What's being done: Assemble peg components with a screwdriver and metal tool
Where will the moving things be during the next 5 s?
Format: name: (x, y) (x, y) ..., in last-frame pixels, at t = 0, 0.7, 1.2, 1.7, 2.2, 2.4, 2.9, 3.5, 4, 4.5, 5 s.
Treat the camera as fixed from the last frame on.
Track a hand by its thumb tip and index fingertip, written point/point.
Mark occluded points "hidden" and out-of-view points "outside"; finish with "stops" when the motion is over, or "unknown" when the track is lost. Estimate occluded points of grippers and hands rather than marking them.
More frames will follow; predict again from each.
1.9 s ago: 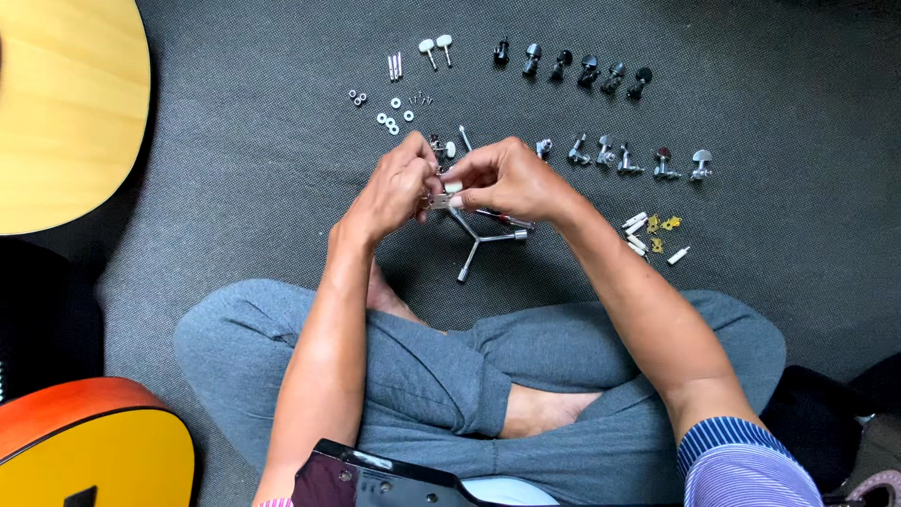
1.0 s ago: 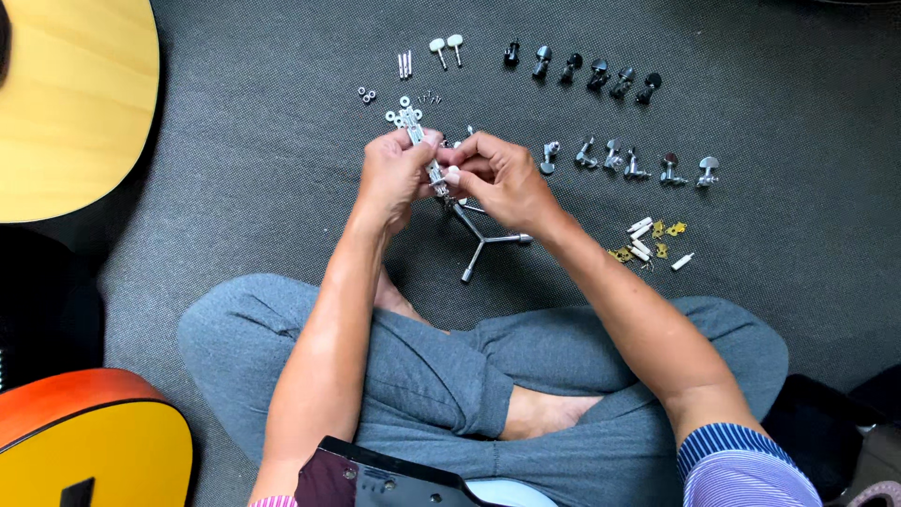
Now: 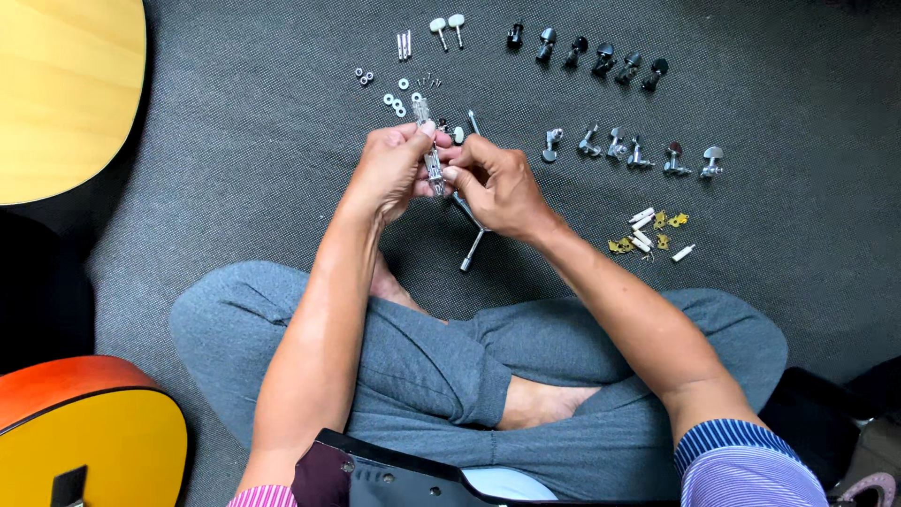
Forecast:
metal tuner mounting plate: (428, 146) (433, 158) (423, 149) (430, 152) (426, 146) (430, 146) (386, 123) (402, 118) (409, 116) (443, 138) (456, 153)
white-knob tuning key: (449, 175) (452, 172) (444, 170) (451, 170) (449, 163) (452, 168) (418, 144) (428, 141) (440, 139) (465, 162) (467, 185)
white-knob tuning key: (456, 25) (456, 25) (456, 25) (456, 25) (456, 25) (456, 25) (456, 25) (456, 25) (464, 31) (486, 146) (471, 157)
left hand: (431, 126)/(445, 141) (433, 140)/(449, 144) (426, 129)/(445, 138) (430, 129)/(448, 139) (422, 117)/(442, 125) (431, 120)/(448, 129) (371, 91)/(404, 101) (390, 96)/(413, 93) (401, 97)/(423, 94) (439, 112)/(458, 111) (458, 135)/(476, 132)
right hand: (439, 169)/(448, 174) (447, 160)/(452, 163) (439, 166)/(438, 172) (445, 165)/(447, 170) (445, 154)/(437, 152) (455, 152)/(458, 167) (490, 131)/(489, 133) (475, 52)/(468, 52) (481, 31)/(477, 20) (483, 140)/(481, 130) (468, 157)/(466, 156)

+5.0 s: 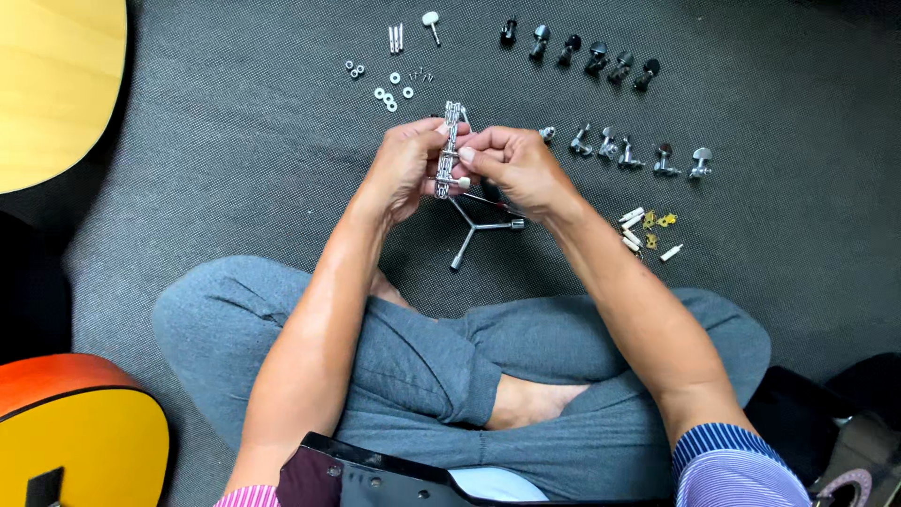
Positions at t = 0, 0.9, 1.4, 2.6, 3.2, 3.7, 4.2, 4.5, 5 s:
metal tuner mounting plate: (448, 149) (445, 156) (445, 149) (438, 134) (437, 136) (425, 133) (413, 120) (417, 122) (448, 149)
white-knob tuning key: (459, 182) (459, 184) (457, 177) (455, 160) (453, 167) (446, 157) (435, 142) (440, 147) (467, 179)
white-knob tuning key: (463, 154) (461, 155) (460, 143) (458, 130) (456, 139) (443, 128) (429, 112) (433, 114) (468, 149)
white-knob tuning key: (431, 21) (431, 21) (431, 21) (431, 21) (431, 21) (431, 21) (431, 21) (443, 37) (501, 131)
left hand: (450, 131)/(468, 128) (449, 143)/(466, 142) (453, 136)/(465, 140) (446, 123)/(456, 126) (444, 127)/(455, 126) (434, 117)/(443, 120) (415, 100)/(413, 83) (417, 101)/(428, 90) (459, 127)/(469, 111)
right hand: (460, 154)/(458, 153) (456, 150)/(454, 152) (457, 144)/(457, 152) (469, 122)/(477, 129) (446, 165)/(447, 161) (445, 156)/(461, 134) (445, 18)/outside (455, 32)/(443, 33) (499, 126)/(501, 112)

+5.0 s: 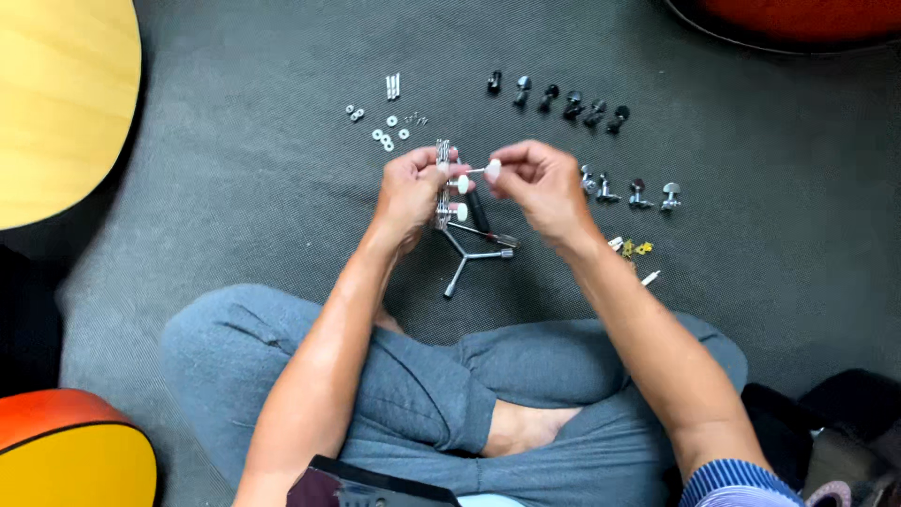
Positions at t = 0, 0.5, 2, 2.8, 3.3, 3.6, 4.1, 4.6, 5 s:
metal tuner mounting plate: (442, 184) (453, 194) (450, 194) (451, 191) (452, 190) (453, 192) (450, 196) (390, 129) (366, 128)
white-knob tuning key: (459, 211) (465, 227) (442, 229) (445, 225) (450, 226) (457, 227) (459, 227) (420, 148) (400, 143)
white-knob tuning key: (460, 184) (471, 202) (456, 208) (459, 203) (461, 202) (467, 201) (466, 201) (407, 120) (381, 117)
white-knob tuning key: (490, 169) (479, 180) (471, 183) (476, 172) (470, 174) (475, 171) (474, 171) (393, 92) (362, 90)
left hand: (452, 165)/(460, 151) (470, 187)/(477, 168) (447, 179)/(457, 178) (454, 174)/(460, 167) (454, 176)/(462, 170) (467, 179)/(469, 179) (467, 183)/(466, 184) (391, 138)/(397, 110) (361, 129)/(366, 110)
right hand: (489, 164)/(490, 152) (477, 180)/(477, 178) (463, 183)/(468, 179) (474, 171)/(470, 181) (469, 172)/(472, 172) (474, 170)/(471, 168) (474, 164)/(470, 165) (444, 101)/(434, 99) (411, 87)/(409, 64)

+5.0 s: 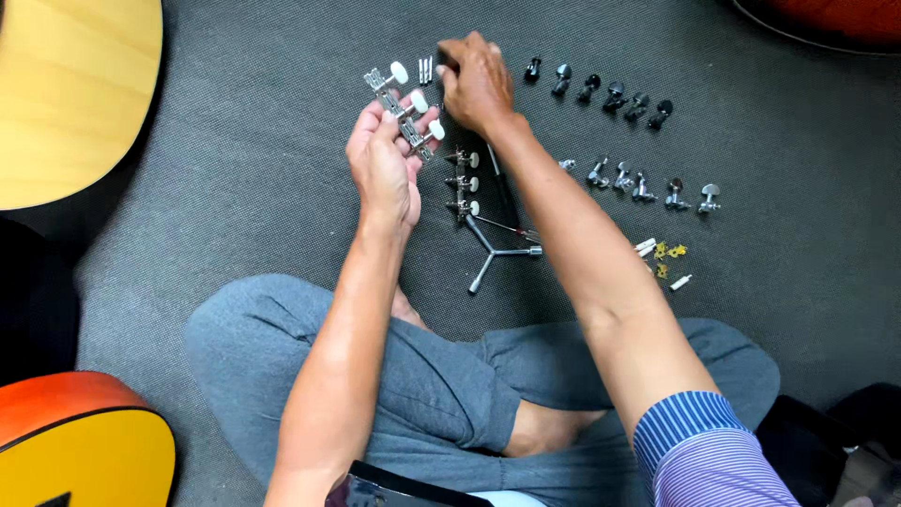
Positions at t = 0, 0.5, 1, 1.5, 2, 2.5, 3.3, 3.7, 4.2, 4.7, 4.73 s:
metal tuner mounting plate: (398, 114) (398, 115) (383, 119) (411, 117) (485, 141) (486, 181) (484, 181) (484, 190) (485, 190) (398, 123) (384, 121)
white-knob tuning key: (434, 131) (434, 129) (421, 123) (440, 96) (501, 106) (465, 214) hidden hidden hidden (402, 176) (389, 175)
white-knob tuning key: (415, 103) (415, 101) (396, 100) (409, 94) (473, 125) hidden hidden hidden hidden hidden hidden
white-knob tuning key: (397, 73) (394, 75) (370, 79) (376, 91) (448, 142) (467, 149) (466, 152) (466, 164) (466, 163) (355, 105) (339, 104)
metal string post: (431, 69) (431, 69) (432, 67) (479, 85) (531, 125) (512, 147) (508, 155) (503, 163) (501, 161) hidden hidden
left hand: (394, 115)/(400, 94) (392, 111)/(395, 94) (380, 109)/(377, 98) (404, 106)/(390, 106) (476, 137)/(461, 133) (486, 151)/(492, 144) (498, 168)/(486, 148) (500, 177)/(498, 164) (499, 176)/(500, 166) (404, 102)/(399, 92) (389, 98)/(386, 90)
right hand: (441, 70)/(441, 44) (440, 73)/(435, 48) (432, 75)/(433, 53) (482, 86)/(475, 78) (523, 124)/(516, 119) (498, 143)/(490, 130) (497, 154)/(488, 145) (492, 166)/(486, 153) (487, 164)/(484, 151) (423, 118)/(422, 119) (419, 110)/(417, 113)

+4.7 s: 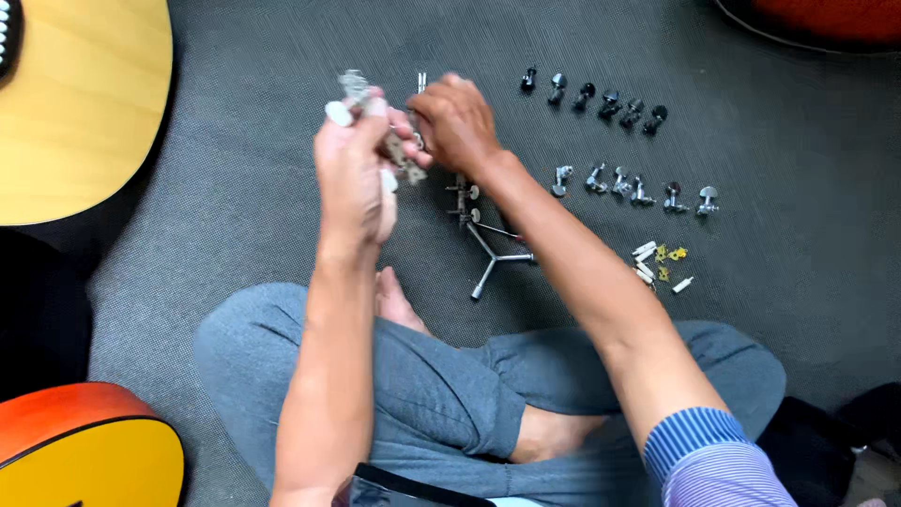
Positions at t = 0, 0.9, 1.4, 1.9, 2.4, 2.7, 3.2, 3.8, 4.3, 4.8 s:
metal tuner mounting plate: (383, 128) (417, 156) (499, 211) (498, 230) (494, 230) (492, 232) (492, 230) (482, 215) stops
white-knob tuning key: (339, 113) (385, 131) (490, 180) (495, 192) (493, 192) (493, 193) (491, 192) (476, 180) stops
small metal gear: hidden hidden (542, 174) (528, 198) (523, 200) (521, 200) (520, 200) (502, 183) stops
black-handled screwdriver: (506, 189) (506, 189) (506, 189) (506, 189) (506, 189) (506, 189) (506, 189) (500, 190) (565, 143) (557, 172)
left hand: (388, 106)/(385, 99) (417, 131)/(411, 117) (513, 197)/(516, 193) (513, 222)/(523, 214) (512, 224)/(522, 215) (511, 225)/(522, 218) (511, 223)/(521, 217) (495, 213)/(502, 203) (491, 206)/(488, 224) (495, 205)/(490, 209)
right hand: (418, 119)/(416, 122) (426, 108)/(437, 111) (538, 173)/(534, 167) (526, 190)/(524, 192) (523, 191)/(518, 196) (524, 192)/(517, 201) (524, 190)/(511, 194) (494, 217)/(506, 194) (582, 142)/(576, 129) (584, 163)/(565, 164)

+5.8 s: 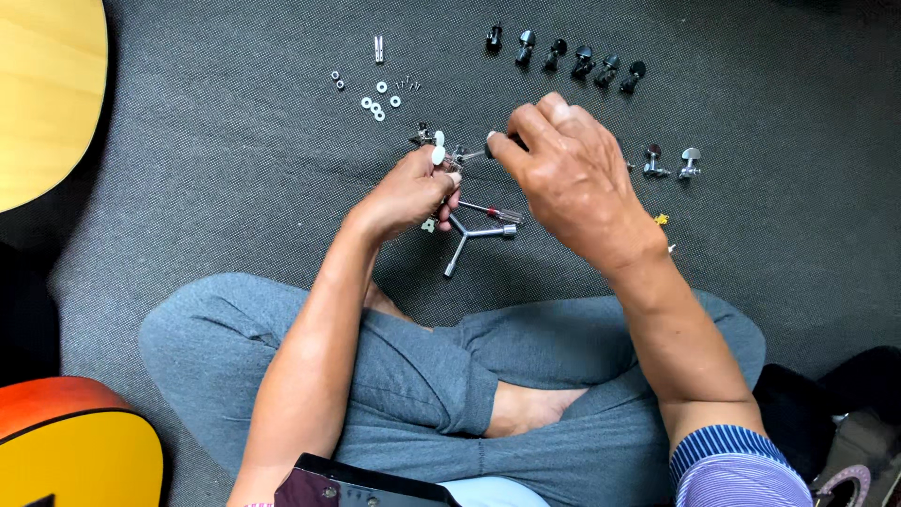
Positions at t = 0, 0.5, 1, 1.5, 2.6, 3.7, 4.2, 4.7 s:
metal tuner mounting plate: (442, 190) (444, 194) (447, 192) (446, 190) (445, 186) (440, 176) (441, 164) (436, 156)
white-knob tuning key: (438, 155) (443, 159) (444, 157) (441, 155) (439, 154) (430, 147) (429, 143) (422, 136)
small metal gear: (456, 159) (460, 164) (460, 162) (458, 161) (455, 157) (447, 149) (444, 145) (439, 137)
black-handled screwdriver: (496, 148) (490, 164) (487, 165) (483, 165) (489, 159) (489, 157) (487, 150) (481, 147)
left hand: (459, 177)/(453, 183) (462, 178)/(455, 191) (455, 183)/(459, 178) (453, 182)/(457, 175) (451, 179)/(453, 174) (446, 163)/(445, 158) (445, 160)/(442, 152) (433, 152)/(431, 142)
right hand: (520, 140)/(507, 143) (518, 159)/(511, 174) (501, 170)/(503, 172) (500, 173)/(498, 177) (489, 154)/(511, 158) (484, 148)/(508, 160) (488, 152)/(503, 152) (490, 158)/(498, 154)

